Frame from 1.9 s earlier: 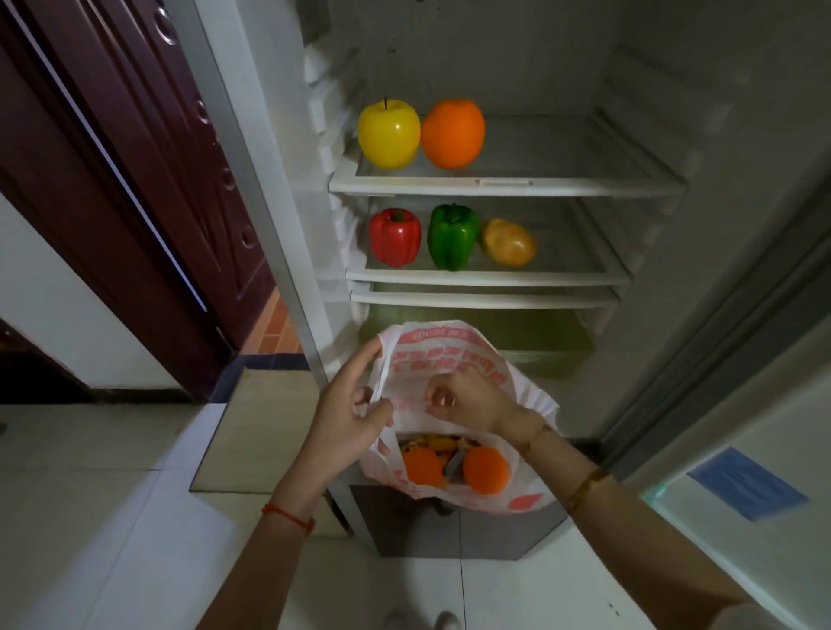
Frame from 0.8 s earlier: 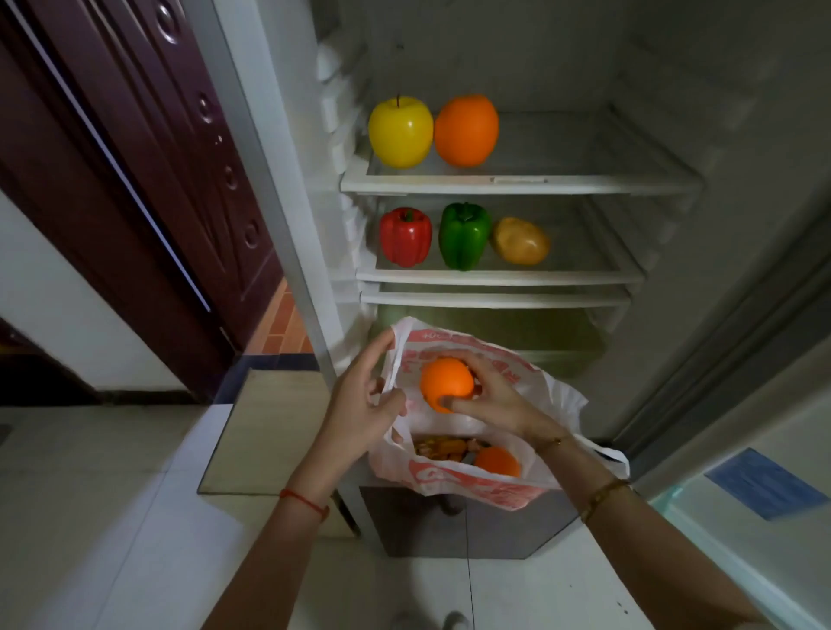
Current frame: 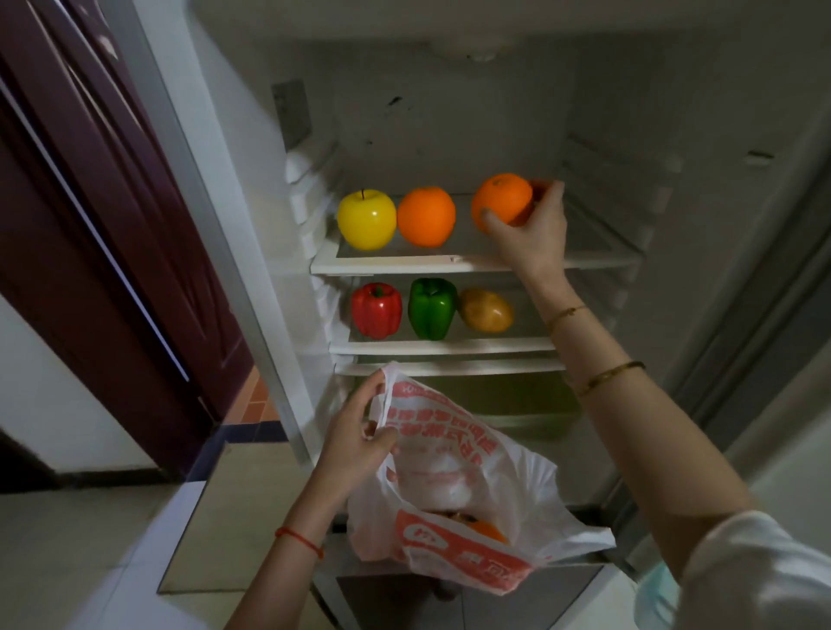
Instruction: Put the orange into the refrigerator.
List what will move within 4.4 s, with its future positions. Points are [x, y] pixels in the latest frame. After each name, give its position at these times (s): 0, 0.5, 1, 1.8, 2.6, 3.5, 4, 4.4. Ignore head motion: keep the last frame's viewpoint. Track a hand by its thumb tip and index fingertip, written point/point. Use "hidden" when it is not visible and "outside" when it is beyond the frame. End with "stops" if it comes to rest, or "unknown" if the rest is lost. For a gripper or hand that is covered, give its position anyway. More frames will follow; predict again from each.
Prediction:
orange: [487, 531] [487, 531] [487, 531] [468, 539] [528, 254] [558, 212] stops
white plastic bag with red print: [454, 483] [457, 484] [465, 503] [462, 505] [464, 489] [469, 481] [465, 490] [461, 493]
left hand: [389, 431]/[384, 367] [391, 440]/[388, 372] [398, 472]/[395, 401] [391, 488]/[390, 418] [414, 429]/[410, 365] [412, 424]/[409, 362] [397, 440]/[392, 377] [394, 451]/[393, 381]
right hand: [482, 211]/[527, 185] [478, 214]/[516, 200] [436, 408]/[442, 420] [454, 555]/[458, 498] [511, 276]/[549, 231] [531, 228]/[596, 183] [545, 238]/[593, 194] [539, 236]/[591, 190]

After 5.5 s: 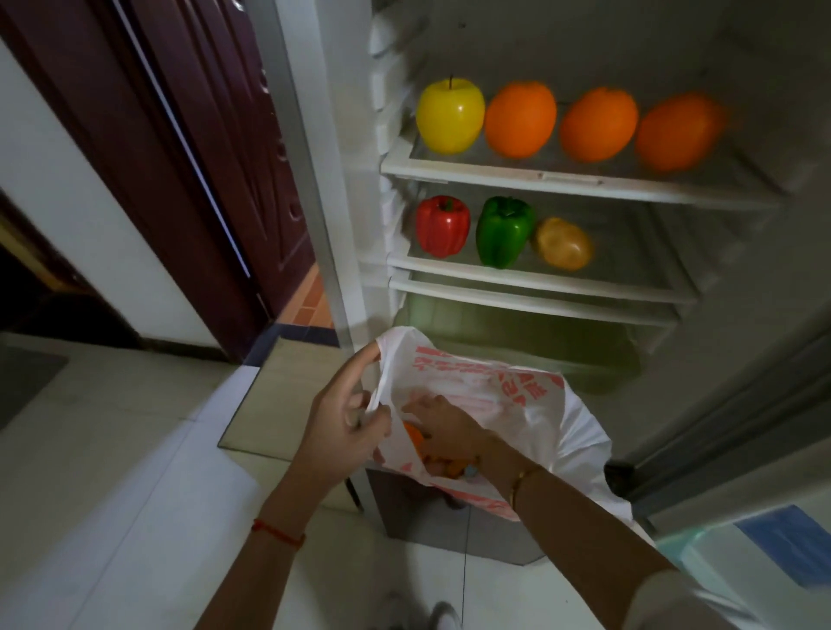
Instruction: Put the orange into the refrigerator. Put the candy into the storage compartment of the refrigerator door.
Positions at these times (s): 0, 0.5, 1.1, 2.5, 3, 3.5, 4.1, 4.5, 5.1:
small flat orange: [414, 438] [417, 443] [474, 332] [685, 145] stops
white plastic bag with red print: [493, 426] [485, 421] [485, 423] [508, 418] [510, 415] [503, 418] [502, 428] [514, 425] [511, 422]
left hand: [382, 408]/[382, 343] [380, 406]/[377, 345] [418, 377]/[425, 310] [460, 335]/[461, 276] [459, 342]/[470, 278] [436, 368]/[443, 302] [427, 406]/[431, 343] [428, 410]/[438, 347] [436, 404]/[445, 345]
right hand: [415, 437]/[404, 405] [410, 450]/[400, 416] [467, 358]/[485, 311] [656, 163]/[706, 122] [671, 153]/[746, 108] [505, 337]/[505, 347] [465, 448]/[458, 424] [469, 466]/[457, 432] [463, 466]/[458, 438]

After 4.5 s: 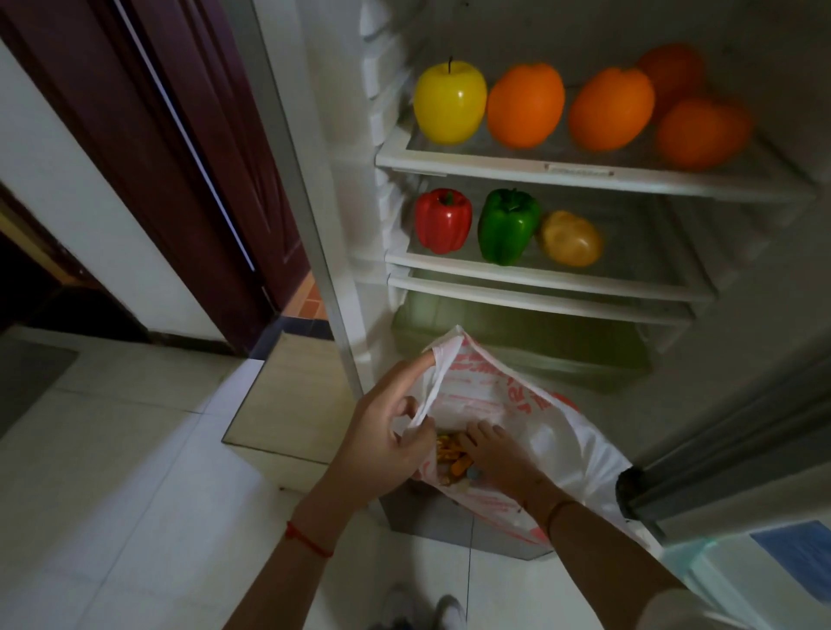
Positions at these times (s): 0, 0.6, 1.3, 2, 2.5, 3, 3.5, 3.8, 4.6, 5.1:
blue and brown wrapped candies: [470, 468] [468, 466] [538, 402] [742, 580] [728, 589] [710, 588] [697, 573] stops
white plastic bag with red print: [515, 435] [513, 431] [511, 458] [530, 460] [527, 458] [524, 455] [510, 445] [509, 434] [505, 418] [508, 421]
left hand: [426, 416]/[436, 351] [434, 411]/[444, 349] [490, 406]/[517, 344] [528, 413]/[563, 352] [524, 411]/[551, 350] [518, 414]/[541, 350] [466, 407]/[494, 346] [439, 408]/[460, 347] [432, 402]/[447, 342] [447, 403]/[466, 338]
right hand: [472, 467]/[460, 432] [466, 467]/[461, 438] [518, 414]/[531, 410] [729, 569]/[743, 588] [706, 571]/[722, 606] [706, 572]/[740, 612] [535, 455]/[531, 456] [454, 459]/[458, 449] [432, 463]/[434, 442] [438, 459]/[446, 434]

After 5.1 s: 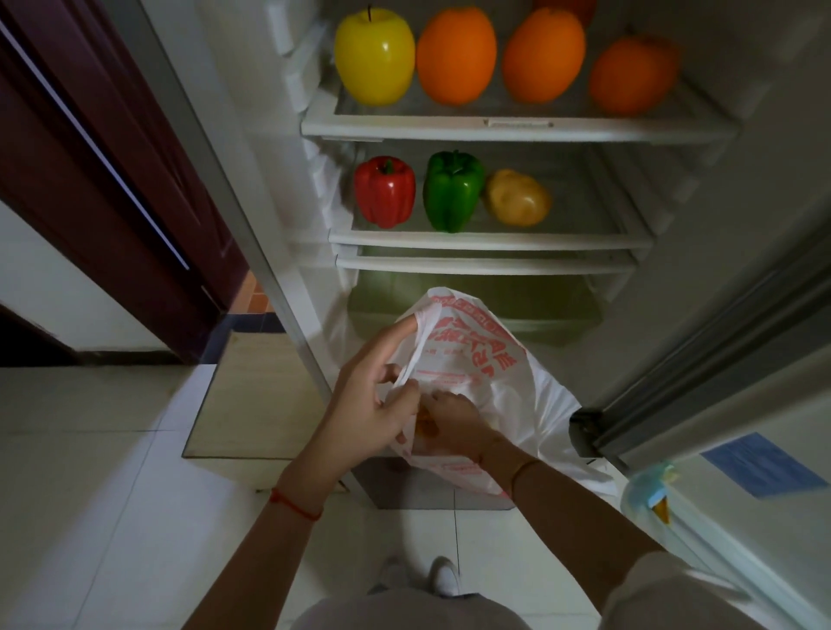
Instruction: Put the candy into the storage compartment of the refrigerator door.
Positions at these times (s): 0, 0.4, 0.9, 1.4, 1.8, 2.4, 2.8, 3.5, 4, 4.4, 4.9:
gold wrapped candies: [426, 426] [469, 416] [680, 465] [671, 511] [673, 518] [682, 525] stops
yellow wrapped candies: [476, 432] [476, 432] [476, 432] [476, 432] [476, 432] [476, 432] [441, 422] [429, 417] [421, 412] [496, 393] [723, 495]
white plastic bag with red print: [478, 390] [488, 415] [509, 423] [516, 425] [510, 420] [502, 416] [496, 410] [495, 388] [493, 395] [506, 423] [534, 435]
left hand: [415, 381]/[425, 312] [464, 385]/[480, 315] [513, 391]/[534, 326] [513, 394]/[531, 327] [498, 388]/[511, 322] [436, 386]/[455, 326] [415, 391]/[428, 325] [397, 378]/[404, 312] [399, 375]/[411, 305] [470, 378]/[486, 310] [534, 389]/[548, 314]
right hand: [413, 434]/[418, 409] [451, 412]/[469, 408] [678, 447]/[674, 472] [683, 505]/[691, 521] [681, 495]/[691, 522] [504, 417]/[498, 427] [461, 424]/[455, 410] [399, 422]/[399, 411] [419, 411]/[420, 408] [486, 401]/[500, 402] [706, 503]/[718, 526]

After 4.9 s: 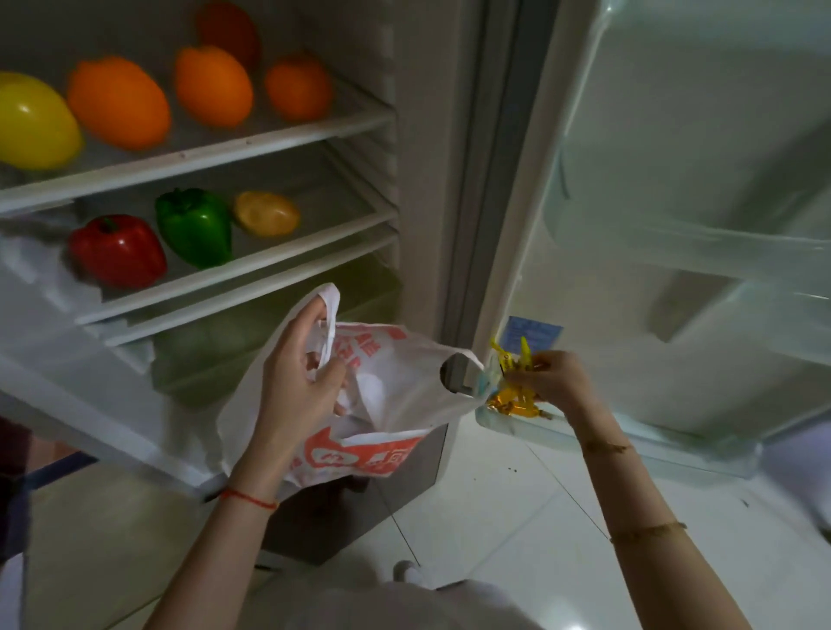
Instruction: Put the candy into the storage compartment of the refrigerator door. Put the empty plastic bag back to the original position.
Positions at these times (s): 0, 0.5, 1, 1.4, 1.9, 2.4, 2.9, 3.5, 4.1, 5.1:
yellow wrapped candies: [513, 365] [517, 386] [519, 395] stops
white plastic bag with red print: [357, 396] [358, 397] [356, 398] [355, 399] [353, 397] [287, 421] [227, 550] [159, 586] [144, 511] [125, 491]
left hand: [342, 360]/[320, 294] [350, 368]/[334, 300] [347, 376]/[327, 306] [347, 375]/[327, 306] [290, 370]/[269, 311] [157, 464]/[98, 409] outside outside outside outside
right hand: [507, 377]/[520, 388] [507, 393]/[522, 411] [532, 399]/[531, 395] [525, 377]/[529, 387] [447, 363]/[462, 381] [317, 367]/[336, 381] [147, 499]/[179, 502] outside/[8, 528] outside outside

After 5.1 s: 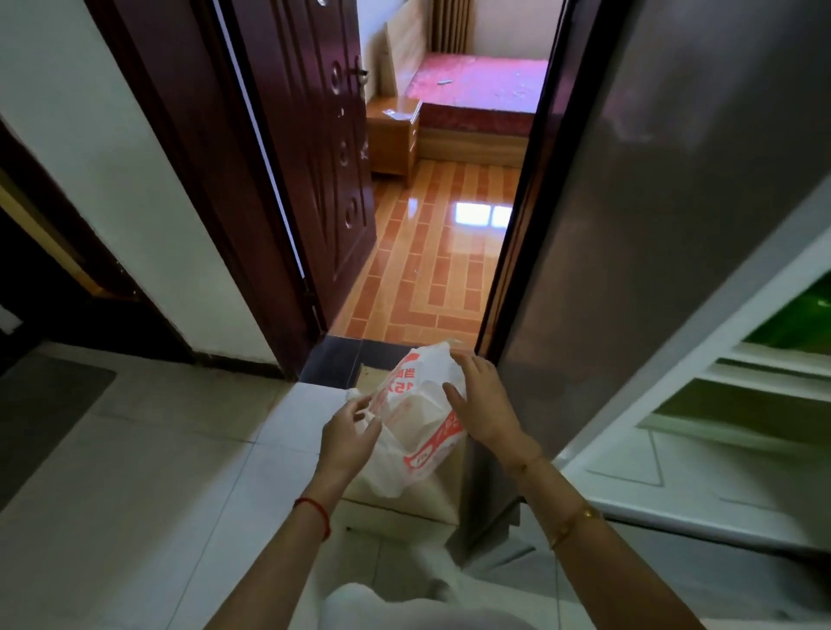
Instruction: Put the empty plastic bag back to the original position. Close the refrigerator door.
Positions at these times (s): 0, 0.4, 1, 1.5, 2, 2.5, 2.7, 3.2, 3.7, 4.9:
white plastic bag with red print: [413, 418] [394, 410] [370, 417] stops
left hand: [379, 415]/[373, 394] [433, 460]/[442, 425] outside unknown
right hand: [441, 379]/[451, 350] [530, 496]/[550, 455] outside unknown

